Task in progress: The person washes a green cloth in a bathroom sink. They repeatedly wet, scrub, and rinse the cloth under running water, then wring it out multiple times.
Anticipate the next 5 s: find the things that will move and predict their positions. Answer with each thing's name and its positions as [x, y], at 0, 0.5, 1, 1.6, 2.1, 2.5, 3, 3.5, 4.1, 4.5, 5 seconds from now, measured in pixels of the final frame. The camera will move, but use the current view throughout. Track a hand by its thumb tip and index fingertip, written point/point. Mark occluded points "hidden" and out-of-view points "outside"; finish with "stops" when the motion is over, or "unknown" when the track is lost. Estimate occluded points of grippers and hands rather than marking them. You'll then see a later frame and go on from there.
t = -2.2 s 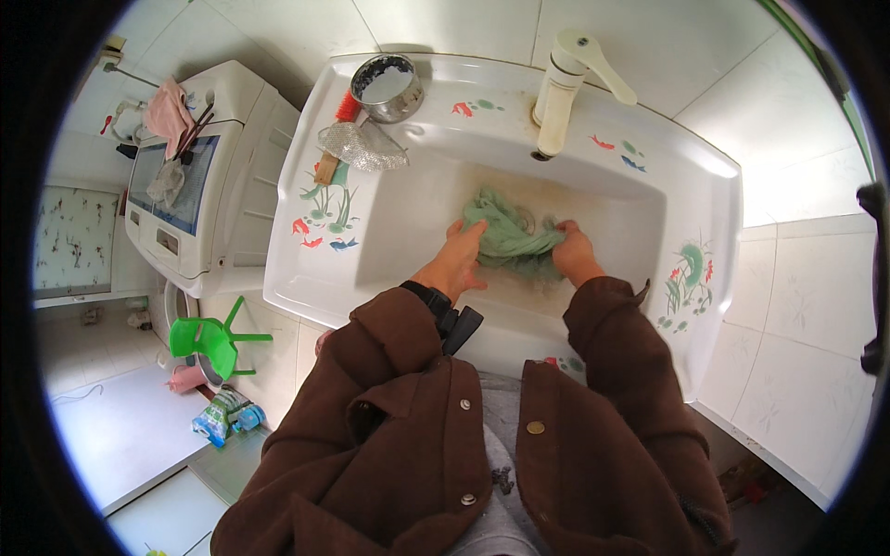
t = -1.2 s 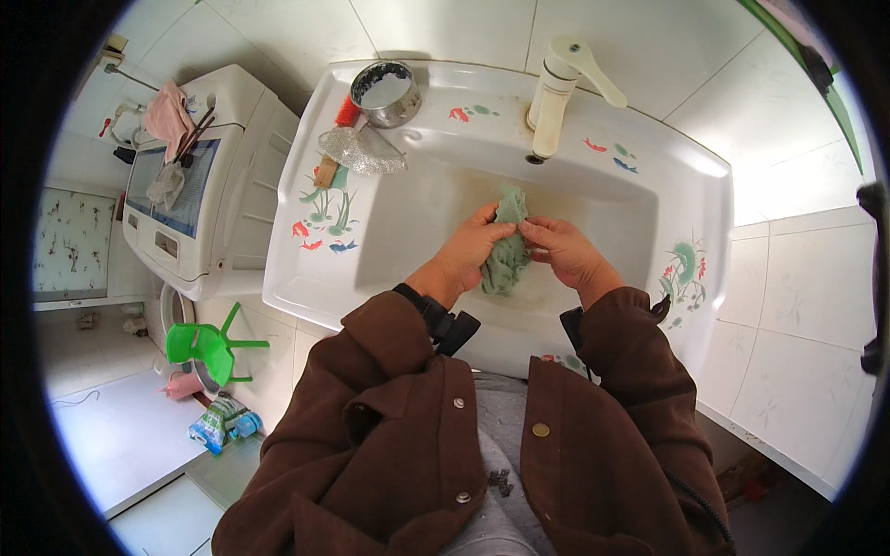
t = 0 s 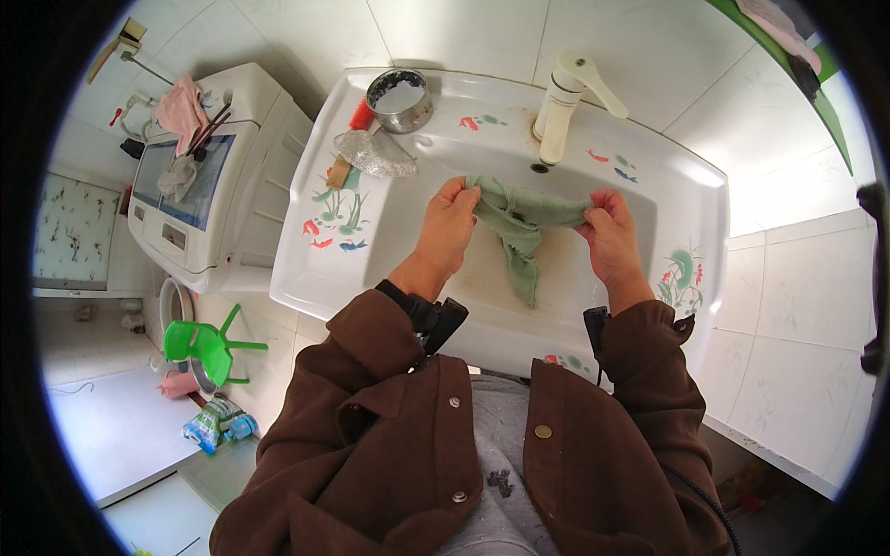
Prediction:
green cloth: [523, 225] [508, 232] [522, 215] [504, 229] [492, 248] [477, 243] [466, 248] [464, 241] [458, 221] [508, 259] [508, 267]
left hand: [476, 188]/[483, 182] [501, 192]/[514, 182] [435, 171]/[443, 159] [436, 195]/[430, 168] [483, 224]/[487, 226] [470, 213]/[493, 215] [461, 220]/[479, 231] [454, 212]/[479, 221] [443, 192]/[476, 192] [499, 213]/[533, 220] [511, 209]/[537, 214]
right hand: [588, 212]/[588, 197] [539, 210]/[538, 212] [646, 198]/[642, 194] [583, 230]/[593, 221] [478, 246]/[497, 247] [454, 173]/[464, 163] [410, 104]/[415, 92] [420, 102]/[419, 98] [474, 225]/[471, 210] [501, 206]/[518, 200] [502, 221]/[514, 215]

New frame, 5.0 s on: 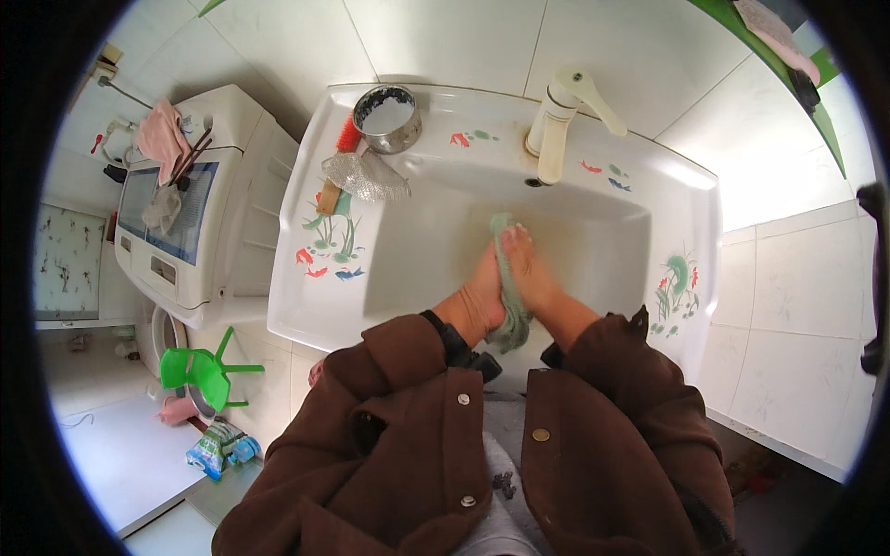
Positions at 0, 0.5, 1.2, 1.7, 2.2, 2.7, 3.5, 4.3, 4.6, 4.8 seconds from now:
green cloth: [508, 285] [516, 270] [537, 258] [514, 297] [524, 270] [553, 244] [534, 256] [520, 296] [519, 256] [524, 250]
left hand: [508, 228]/[535, 232] [507, 226]/[537, 233] [516, 255]/[518, 256] [516, 239]/[525, 247] [515, 222]/[519, 230] [524, 277]/[518, 264] [503, 224]/[518, 229] [523, 236]/[539, 248] [498, 216]/[513, 219] [493, 216]/[499, 218]
right hand: [500, 241]/[509, 230] [523, 216]/[528, 225] [571, 213]/[569, 216] [522, 228]/[520, 243] [533, 235]/[537, 231] [584, 221]/[574, 214] [556, 248]/[555, 221] [519, 234]/[525, 238] [533, 251]/[532, 251] [543, 248]/[546, 236]

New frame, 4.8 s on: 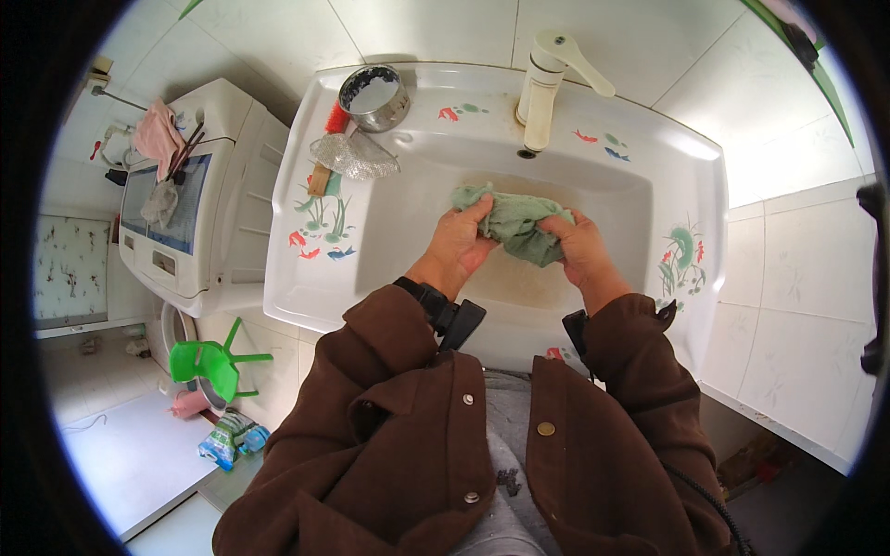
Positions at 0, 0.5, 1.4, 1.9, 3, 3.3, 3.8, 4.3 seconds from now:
green cloth: [519, 224] [487, 244] [514, 234] [489, 235] [541, 217] [503, 225] [517, 252] [526, 250]
left hand: [485, 189]/[492, 191] [492, 207]/[511, 216] [491, 195]/[505, 195] [501, 204]/[518, 208] [512, 210]/[520, 204] [487, 202]/[499, 202] [505, 212]/[523, 219] [510, 219]/[519, 229]
right hand: [538, 220]/[542, 209] [485, 229]/[495, 220] [525, 221]/[516, 224] [494, 234]/[497, 212] [554, 204]/[556, 181] [522, 229]/[515, 198] [511, 210]/[523, 212] [527, 221]/[536, 221]

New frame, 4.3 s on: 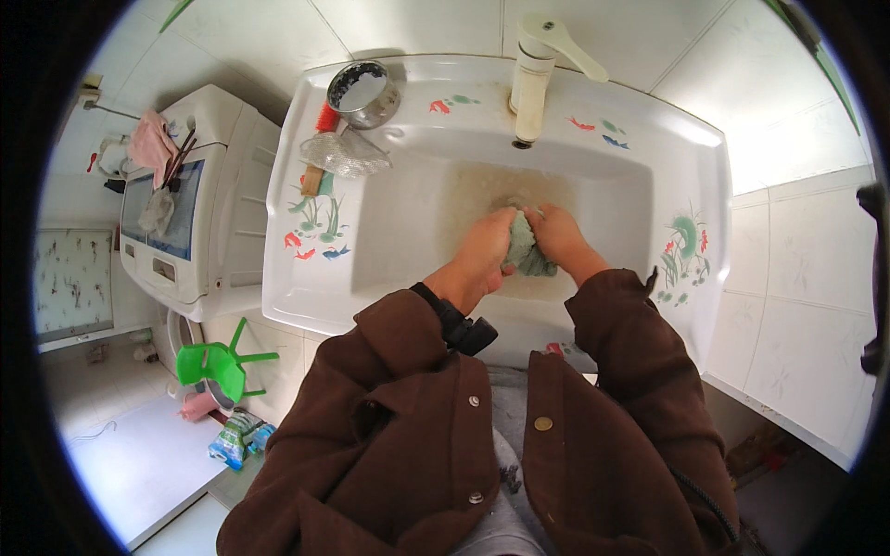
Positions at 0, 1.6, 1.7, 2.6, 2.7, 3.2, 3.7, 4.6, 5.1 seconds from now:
green cloth: [524, 243] [511, 214] [510, 219] [499, 231] [513, 224] [487, 229] [490, 243] [466, 230] [497, 231]
left hand: [506, 212]/[516, 222] [478, 206]/[457, 213] [476, 206]/[452, 215] [488, 204]/[504, 207] [481, 201]/[493, 202] [471, 194]/[490, 208] [497, 203]/[512, 208] [465, 192]/[490, 208] [494, 196]/[505, 200]
right hand: [524, 213]/[534, 212] [550, 224]/[553, 212] [543, 235]/[543, 220] [506, 207]/[513, 204] [533, 207]/[542, 200] [506, 229]/[492, 221] [486, 209]/[489, 209] [467, 235]/[461, 233] [505, 205]/[512, 205]

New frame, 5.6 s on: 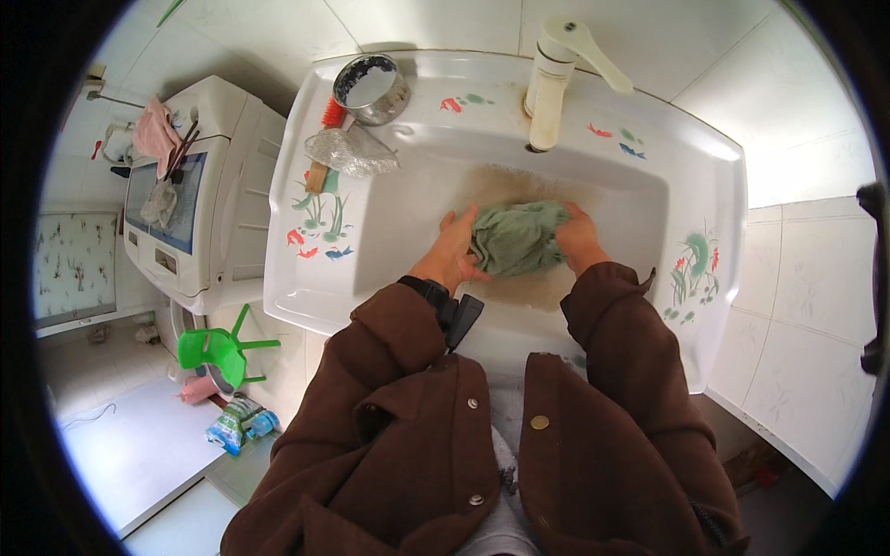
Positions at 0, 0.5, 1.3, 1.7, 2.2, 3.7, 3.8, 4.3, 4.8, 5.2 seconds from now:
green cloth: [517, 238] [475, 235] [511, 236] [469, 232] [529, 224] [526, 226] [507, 226] [482, 237] [525, 217] [471, 229]
left hand: [470, 207]/[473, 223] [489, 202]/[511, 213] [475, 205]/[487, 224] [472, 197]/[501, 207] [498, 200]/[499, 203] [480, 211]/[480, 237] [475, 209]/[486, 233] [486, 200]/[509, 208] [479, 200]/[479, 216] [474, 195]/[500, 206]
right hand: [546, 226]/[543, 210] [478, 215]/[482, 213] [540, 228]/[531, 216] [468, 225]/[469, 220] [559, 206]/[564, 206] [556, 227]/[551, 211] [538, 236]/[522, 224] [486, 211]/[490, 211] [559, 225]/[572, 209] [481, 249]/[470, 240]

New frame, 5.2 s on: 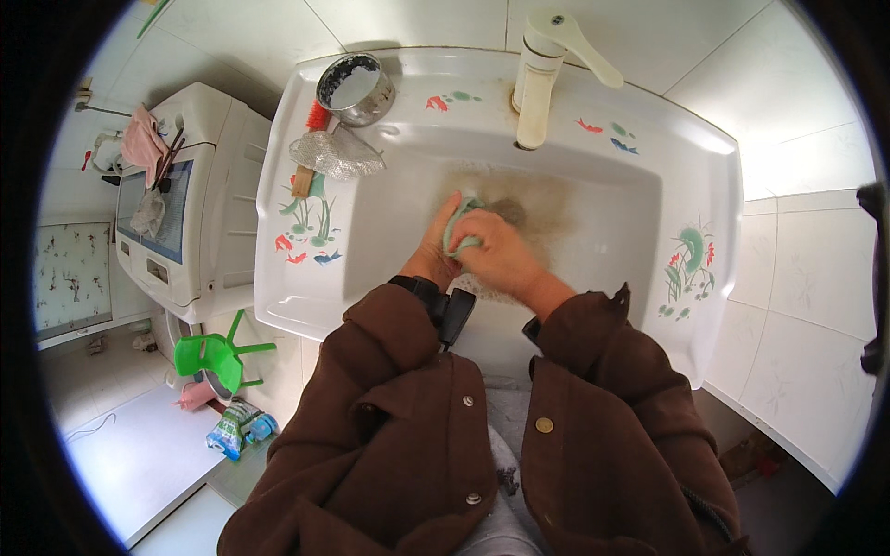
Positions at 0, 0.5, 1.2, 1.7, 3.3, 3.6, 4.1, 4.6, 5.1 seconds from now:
green cloth: [460, 229] [488, 246] [477, 229] [477, 234] [526, 218] [501, 228] [470, 247] [513, 213] [449, 239]
left hand: [463, 194]/[490, 205] [487, 200]/[500, 209] [461, 195]/[490, 210] [477, 195]/[501, 208] [475, 207]/[474, 215] [467, 204]/[472, 217] [477, 200]/[496, 209] [469, 205]/[456, 214] [463, 197]/[480, 207]
right hand: [470, 249]/[459, 240] [493, 203]/[497, 205] [490, 240]/[477, 234] [485, 210]/[489, 210] [559, 205]/[570, 200] [525, 220]/[515, 213] [475, 217]/[475, 211] [547, 222]/[552, 206] [448, 237]/[446, 228]

